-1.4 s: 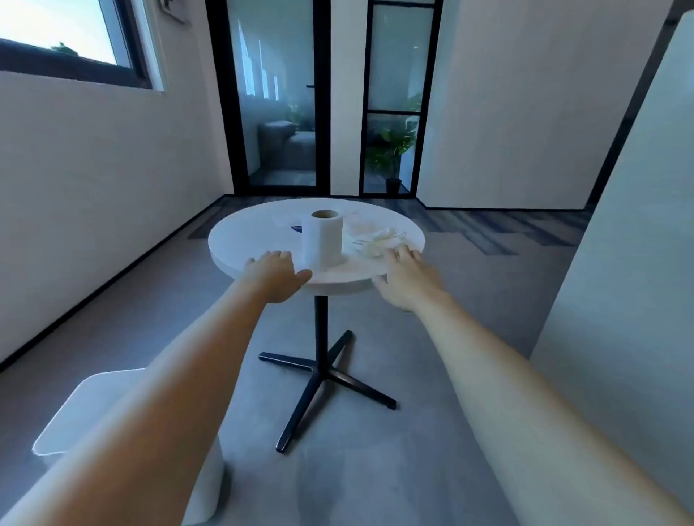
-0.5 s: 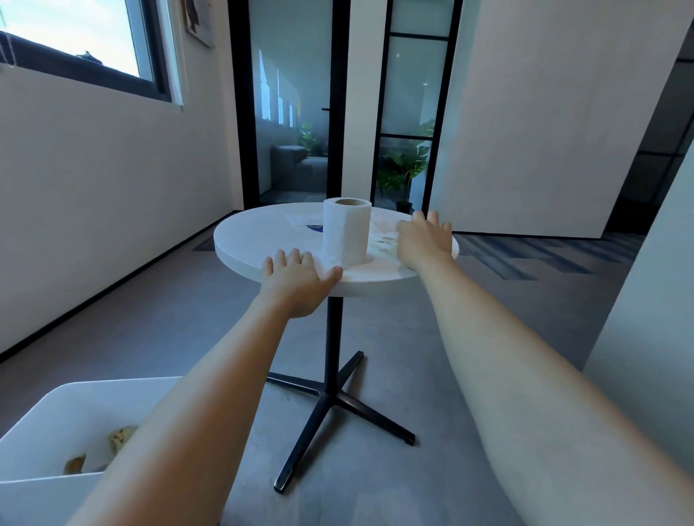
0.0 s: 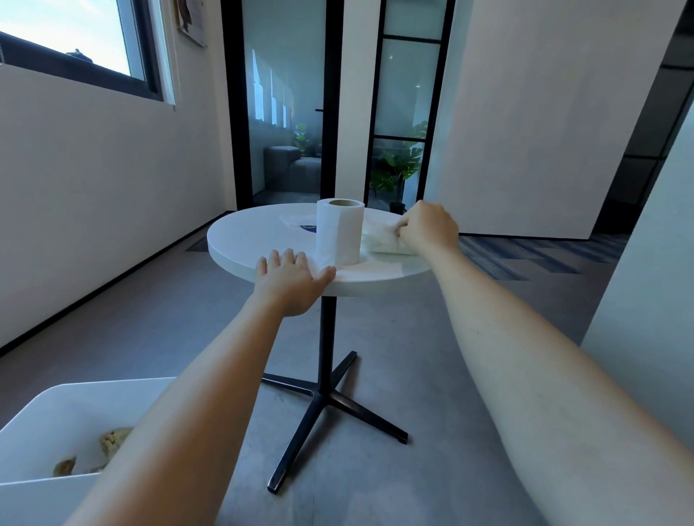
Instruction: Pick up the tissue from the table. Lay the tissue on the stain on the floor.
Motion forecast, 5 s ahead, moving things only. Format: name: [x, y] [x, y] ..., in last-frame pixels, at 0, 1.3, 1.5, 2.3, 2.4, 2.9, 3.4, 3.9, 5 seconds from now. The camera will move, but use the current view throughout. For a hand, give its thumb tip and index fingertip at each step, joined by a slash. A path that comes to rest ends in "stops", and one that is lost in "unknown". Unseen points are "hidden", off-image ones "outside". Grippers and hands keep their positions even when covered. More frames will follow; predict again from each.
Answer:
stack of white tissues: [385, 237] [394, 203] [403, 214] [273, 464] [284, 489] outside outside outside outside
left hand: [328, 267]/[297, 257] [329, 274]/[301, 252] [340, 285]/[312, 263] [309, 446]/[357, 478] [307, 503]/[331, 505] outside outside outside outside
right hand: [410, 228]/[398, 228] [451, 197]/[437, 197] [468, 212]/[457, 209] outside/[330, 495] outside outside outside outside outside

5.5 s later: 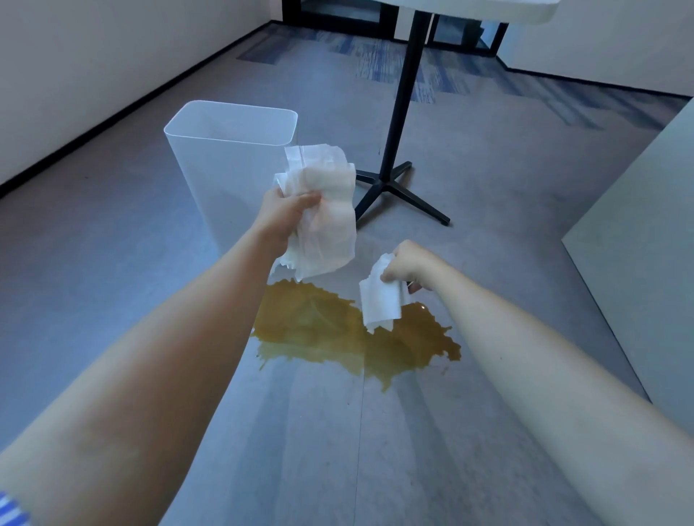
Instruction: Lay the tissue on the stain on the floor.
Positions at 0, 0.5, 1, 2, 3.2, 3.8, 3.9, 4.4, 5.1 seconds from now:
stack of white tissues: [322, 210] [317, 222] [335, 228] [353, 227] [286, 217] [327, 244] [333, 247] [348, 250] [324, 236]
long white tissue strip: [382, 295] [383, 336] [402, 350] stops
folded white tissue: hidden hidden hidden [393, 345] [317, 334] stops
left hand: [320, 197]/[317, 189] [318, 208]/[316, 201] [335, 217]/[332, 209] [353, 219]/[351, 212] [286, 210]/[284, 202] [332, 239]/[331, 231] [338, 241]/[335, 232] [345, 208]/[354, 226] [299, 183]/[312, 207]
right hand: [385, 277]/[393, 267] [400, 305]/[395, 297] [434, 314]/[431, 299] [415, 340]/[427, 342] [336, 273]/[323, 263] [342, 242]/[341, 213] [344, 241]/[343, 225] [359, 208]/[354, 205] [428, 205]/[422, 208]

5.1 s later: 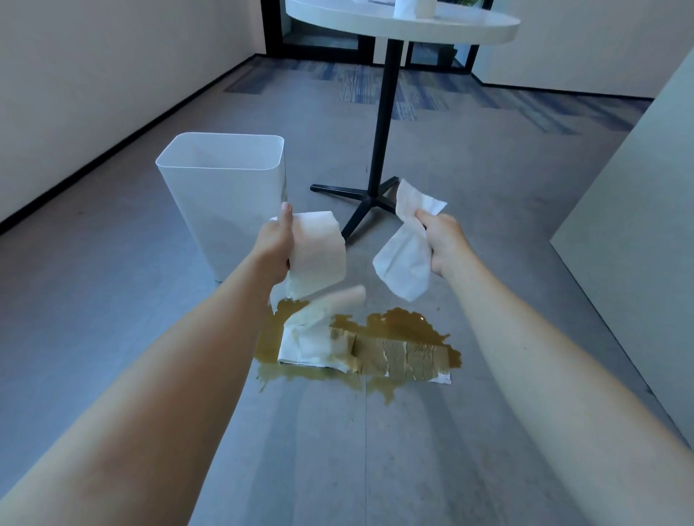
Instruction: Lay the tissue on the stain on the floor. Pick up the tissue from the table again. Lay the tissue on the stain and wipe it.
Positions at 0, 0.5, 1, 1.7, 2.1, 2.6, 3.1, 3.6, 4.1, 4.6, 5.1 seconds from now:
stack of white tissues: [314, 253] [331, 253] [353, 235] [415, 114] outside [452, 21] [424, 5] outside outside outside hidden
thin white tissue sheet: [408, 247] [398, 266] [398, 266] [467, 152] [503, 62] [469, 47] outside outside [440, 17] [393, 213] [389, 285]
left hand: [288, 203]/[301, 225] [316, 198]/[323, 223] [352, 215]/[346, 216] [409, 77]/[401, 81] outside [418, 57]/[399, 5] [420, 67]/[399, 3] [414, 78]/[399, 3] [449, 58]/[420, 26] [396, 203]/[396, 203] [366, 284]/[362, 277]
right hand: [414, 215]/[408, 219] [366, 230]/[381, 237] [367, 227]/[374, 227] [432, 107]/[440, 106] [504, 1]/outside [493, 3]/outside outside outside [426, 11]/[423, 26] [410, 165]/[408, 159] [420, 271]/[416, 263]

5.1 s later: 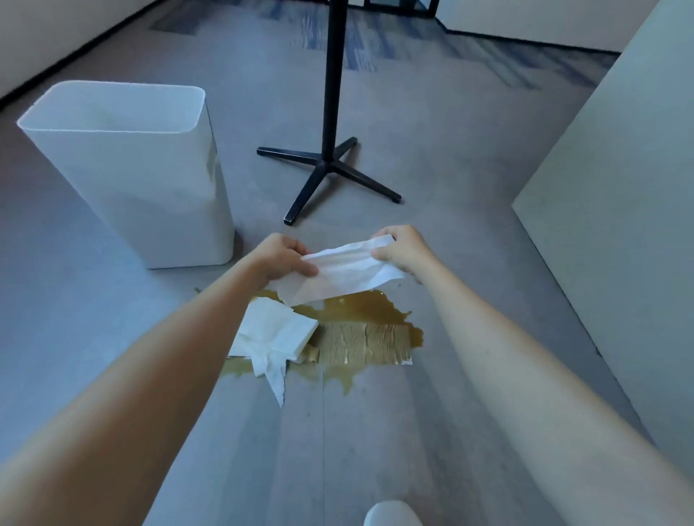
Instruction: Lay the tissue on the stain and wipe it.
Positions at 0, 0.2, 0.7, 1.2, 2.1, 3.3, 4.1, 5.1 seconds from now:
layered white tissue wad: [275, 328] [275, 328] [275, 328] [275, 328] [272, 320] [308, 280] [309, 291] [314, 287]
thin white tissue sheet: [342, 270] [347, 291] [359, 315] [359, 306] [353, 307] stops
left hand: [315, 272]/[311, 262] [315, 285]/[309, 278] [317, 306]/[324, 297] [316, 305]/[321, 294] [312, 332]/[287, 308] [287, 266]/[284, 270] [288, 277]/[295, 277] [289, 282]/[302, 283]
right hand: [377, 253]/[372, 243] [390, 280]/[388, 270] [399, 300]/[386, 298] [390, 289]/[394, 273] [356, 320]/[355, 299] [331, 277]/[316, 262] [333, 290]/[335, 293] [335, 264]/[335, 269]

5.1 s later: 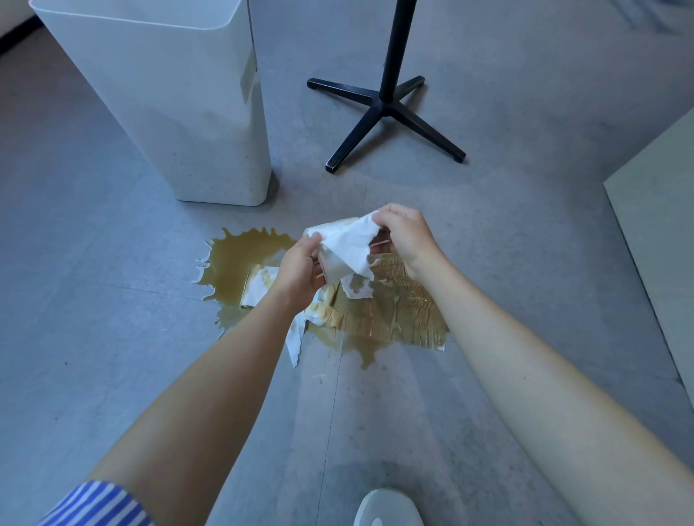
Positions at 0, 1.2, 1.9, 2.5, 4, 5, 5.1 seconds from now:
layered white tissue wad: [345, 245] [346, 249] [242, 271] [226, 278] [187, 320] [207, 295] [206, 299]
left hand: [319, 236]/[333, 238] [328, 246]/[321, 255] [213, 274]/[213, 289] [194, 288]/[194, 301] [187, 312]/[182, 311] [182, 304]/[179, 307] [184, 300]/[181, 304]
right hand: [374, 222]/[373, 228] [414, 224]/[415, 216] [296, 217]/[293, 214] [272, 224]/[278, 213] [209, 317]/[191, 316] [247, 248]/[239, 231] [230, 258]/[208, 244]

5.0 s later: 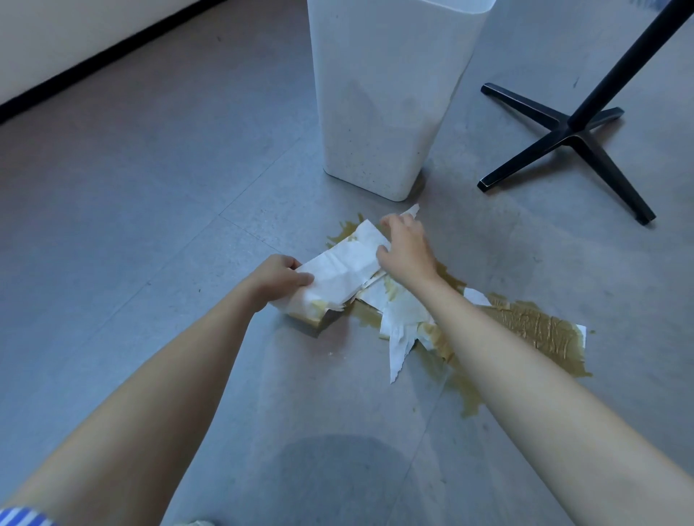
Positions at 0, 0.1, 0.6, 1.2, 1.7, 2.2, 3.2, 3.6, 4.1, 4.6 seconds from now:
layered white tissue wad: [332, 277] [331, 280] [333, 285] [341, 279] [344, 275] [350, 260] [387, 242] [391, 167] [379, 120] [340, 257]
left hand: [310, 277]/[306, 279] [314, 275]/[310, 277] [317, 264]/[306, 270] [336, 261]/[329, 269] [341, 252]/[335, 260] [326, 246]/[326, 247] [358, 240]/[353, 242] [354, 163]/[350, 169] [340, 109]/[340, 114] [320, 281]/[327, 277]
right hand: [387, 245]/[382, 225] [369, 250]/[352, 228] [345, 252]/[334, 262] [364, 245]/[350, 256] [377, 255]/[362, 248] [340, 286]/[347, 272] [419, 237]/[405, 235] [426, 134]/[405, 132] [421, 59]/[392, 55] [383, 272]/[358, 272]

